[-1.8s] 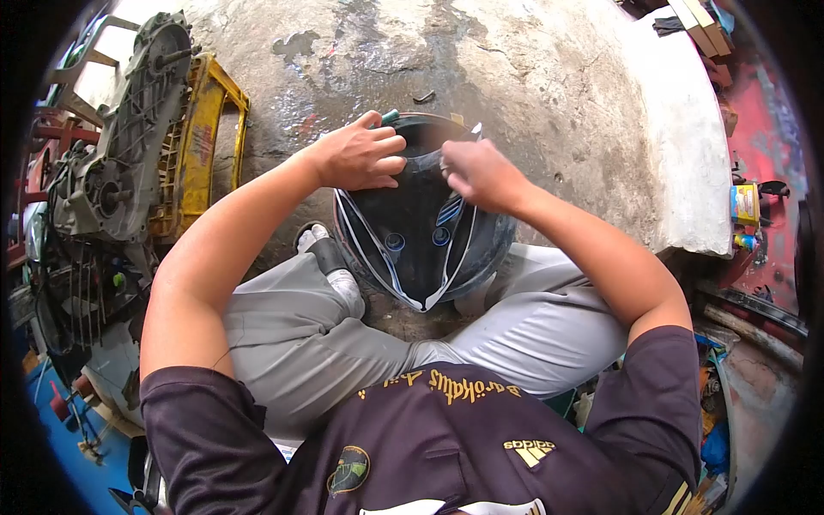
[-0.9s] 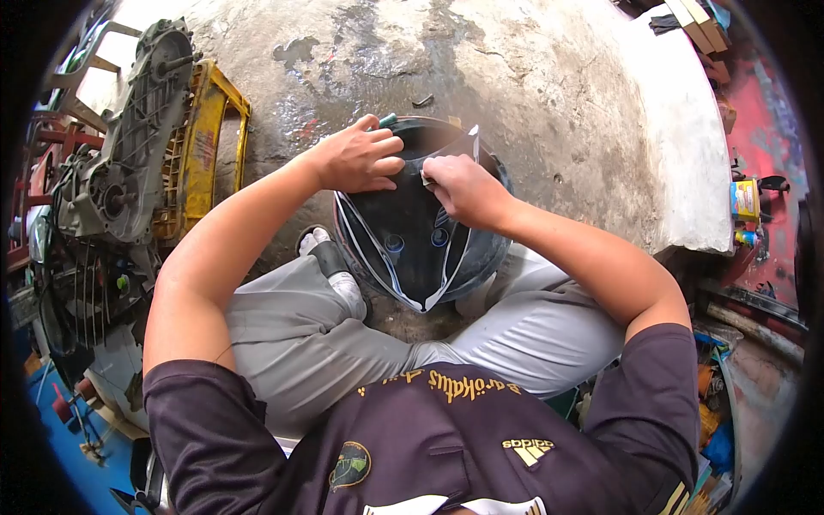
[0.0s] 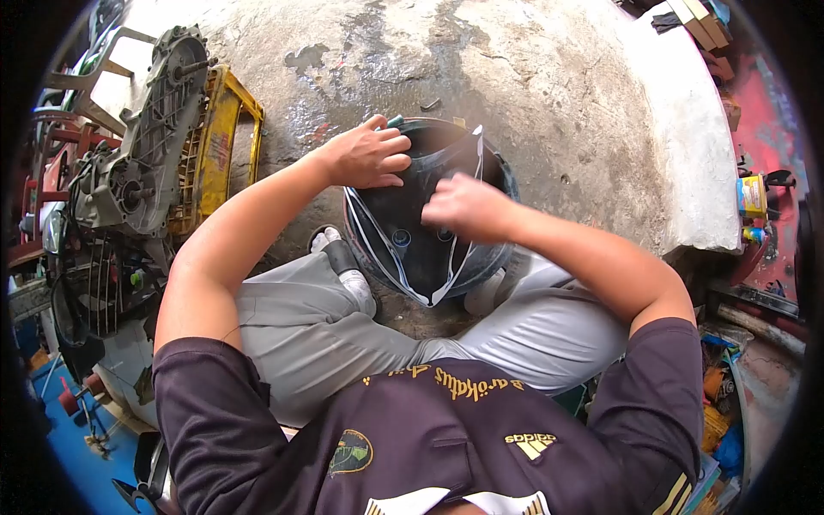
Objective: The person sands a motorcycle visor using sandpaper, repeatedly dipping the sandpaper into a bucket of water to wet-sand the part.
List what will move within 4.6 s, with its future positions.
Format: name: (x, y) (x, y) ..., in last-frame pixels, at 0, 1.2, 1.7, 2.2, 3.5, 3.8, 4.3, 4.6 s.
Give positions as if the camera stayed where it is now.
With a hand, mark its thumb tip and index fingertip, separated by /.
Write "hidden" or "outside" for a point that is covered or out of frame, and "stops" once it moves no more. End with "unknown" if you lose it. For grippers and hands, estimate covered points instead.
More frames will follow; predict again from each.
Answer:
small folded piece of sandpaper: (427, 219) (462, 167) (462, 176) (451, 197) (483, 171) (477, 181) (470, 188) (466, 197)
left hand: (397, 185)/(406, 165) (398, 182)/(407, 162) (394, 182)/(406, 161) (395, 181)/(407, 161) (420, 219)/(441, 181) stops
right hand: (447, 222)/(435, 218) (474, 179)/(468, 170) (476, 187)/(469, 178) (466, 206)/(461, 201) (492, 174)/(487, 166) (483, 189)/(478, 184) (483, 199)/(474, 190) (476, 207)/(472, 201)

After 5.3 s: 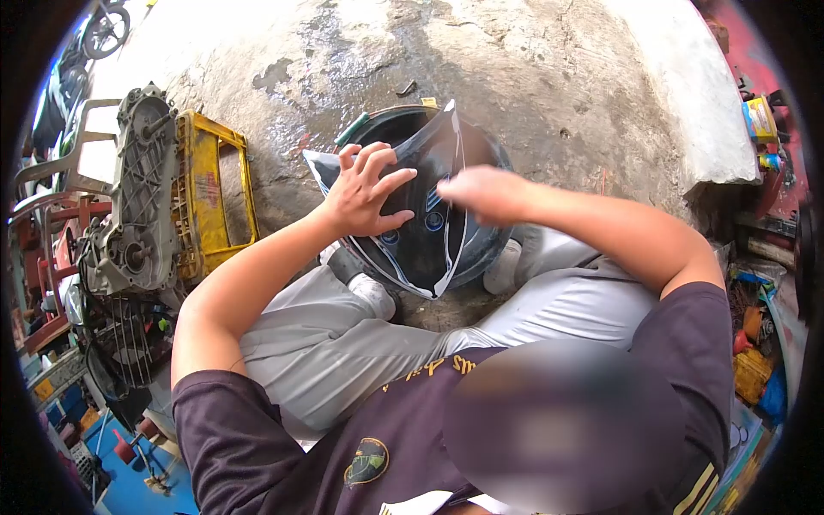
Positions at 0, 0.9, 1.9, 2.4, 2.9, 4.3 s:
small folded piece of sandpaper: (442, 192) (455, 150) (450, 149) (438, 129) (433, 137) (436, 117)
left hand: (406, 217)/(415, 173) (406, 216)/(415, 173) (406, 215)/(414, 172) (405, 216)/(402, 179) (386, 224)/(395, 192) (387, 221)/(391, 193)
right hand: (463, 204)/(449, 196) (464, 162)/(465, 156) (464, 167)/(457, 160) (449, 141)/(441, 127) (438, 142)/(432, 131) (439, 118)/(432, 115)

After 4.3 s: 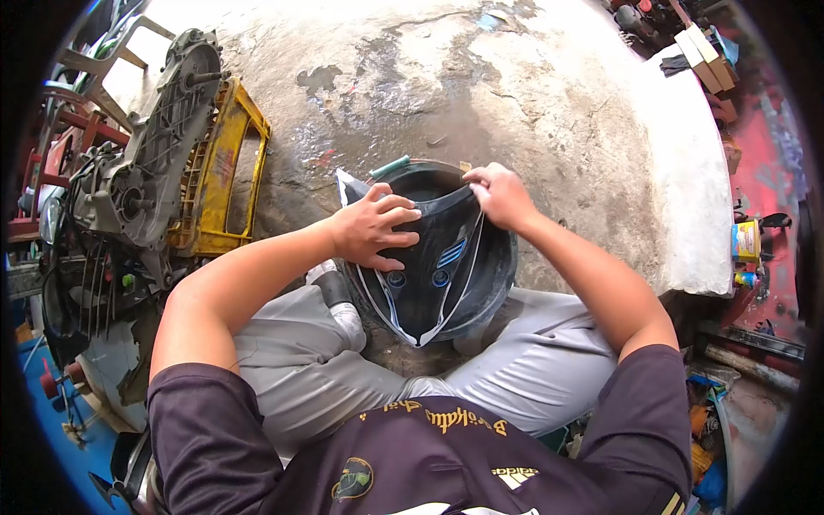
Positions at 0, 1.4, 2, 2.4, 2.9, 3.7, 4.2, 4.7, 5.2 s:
small folded piece of sandpaper: (471, 184) (518, 174) (491, 178) (491, 173) (487, 177) stops
right hand: (473, 186)/(468, 181) (516, 171)/(514, 164) (498, 175)/(493, 169) (497, 170)/(491, 161) (492, 172)/(485, 166) (496, 178)/(490, 172) (496, 169)/(490, 165) (496, 168)/(488, 162) (497, 178)/(488, 172)

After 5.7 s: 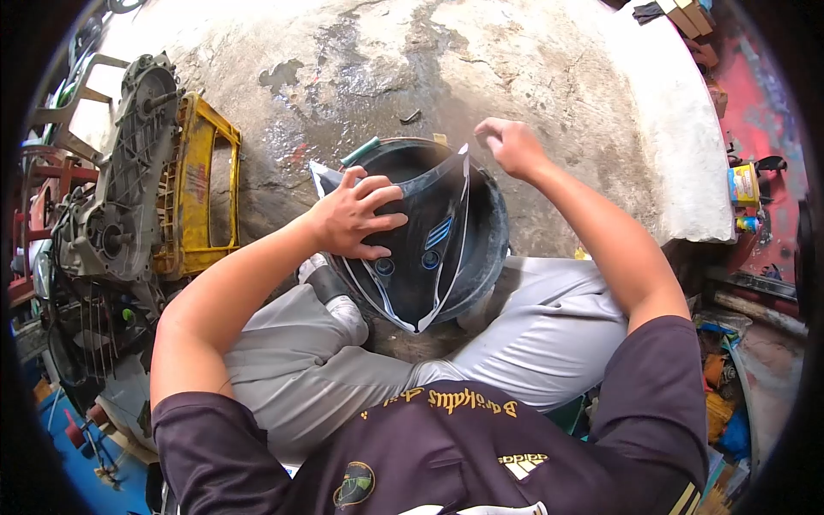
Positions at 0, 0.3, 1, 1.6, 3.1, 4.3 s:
small folded piece of sandpaper: (483, 140) (474, 142) (468, 153) (463, 142) (479, 143) (482, 141)
right hand: (486, 139)/(477, 133) (481, 138)/(473, 133) (477, 144)/(469, 141) (467, 141)/(464, 138) (479, 140)/(479, 137) (482, 138)/(480, 134)

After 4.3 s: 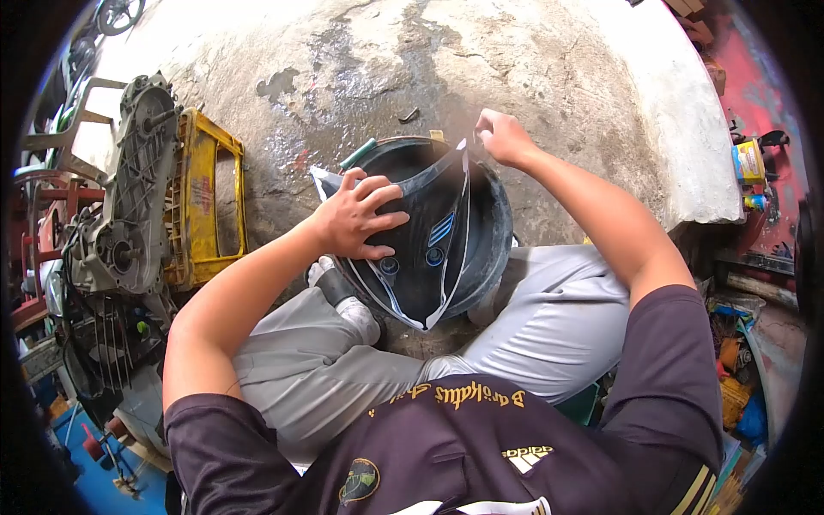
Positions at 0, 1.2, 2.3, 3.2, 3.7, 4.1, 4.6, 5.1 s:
small folded piece of sandpaper: (479, 134) (467, 139) (407, 190) (415, 191) (431, 175) (463, 150) (454, 155) (406, 193)
left hand: (388, 251)/(405, 219) (385, 253)/(404, 221) (386, 253)/(405, 221) (385, 253)/(404, 221) (384, 253)/(405, 220) (384, 252)/(404, 219) (384, 254)/(403, 219) (373, 238)/(357, 183)
right hand: (478, 132)/(477, 128) (470, 137)/(466, 134) (425, 194)/(416, 192) (425, 189)/(419, 185) (441, 172)/(434, 168) (473, 156)/(467, 151) (459, 155)/(454, 148) (417, 200)/(408, 191)

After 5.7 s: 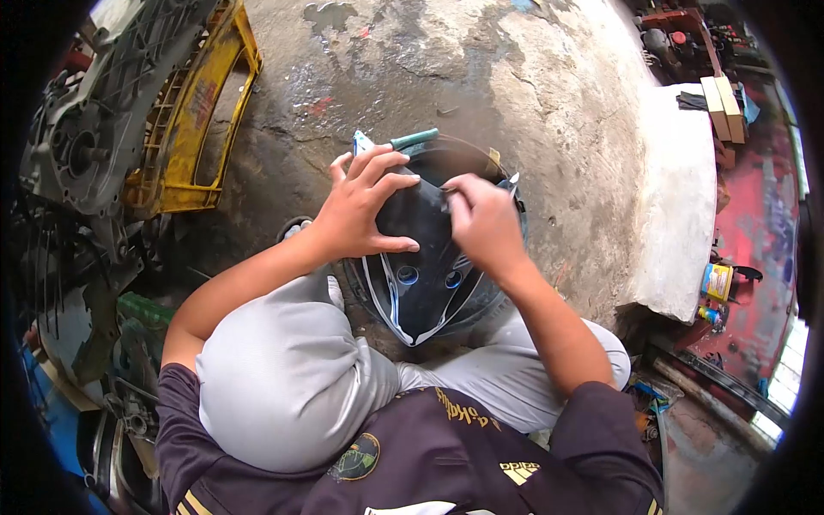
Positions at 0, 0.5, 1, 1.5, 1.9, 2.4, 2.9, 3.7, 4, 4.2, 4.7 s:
small folded piece of sandpaper: (447, 194) (415, 238) (425, 265) (440, 241) (424, 286) (427, 314) (426, 297) (436, 227) (407, 285) (426, 247) (409, 258)
left hand: (412, 246)/(413, 182) (400, 248)/(413, 182) (401, 246)/(414, 182) (403, 247)/(413, 181) (385, 221)/(432, 158) (474, 226)/(522, 154) (397, 253)/(412, 207) (386, 257)/(400, 225) (385, 253)/(399, 224) (383, 252)/(396, 222) (380, 249)/(394, 221)
right hand: (454, 196)/(450, 188) (428, 250)/(422, 232) (439, 275)/(427, 261) (450, 252)/(443, 237) (430, 293)/(428, 280) (435, 318)/(433, 311) (432, 302)/(434, 299) (445, 236)/(441, 223) (416, 295)/(411, 280) (435, 259)/(432, 241) (419, 268)/(415, 251)

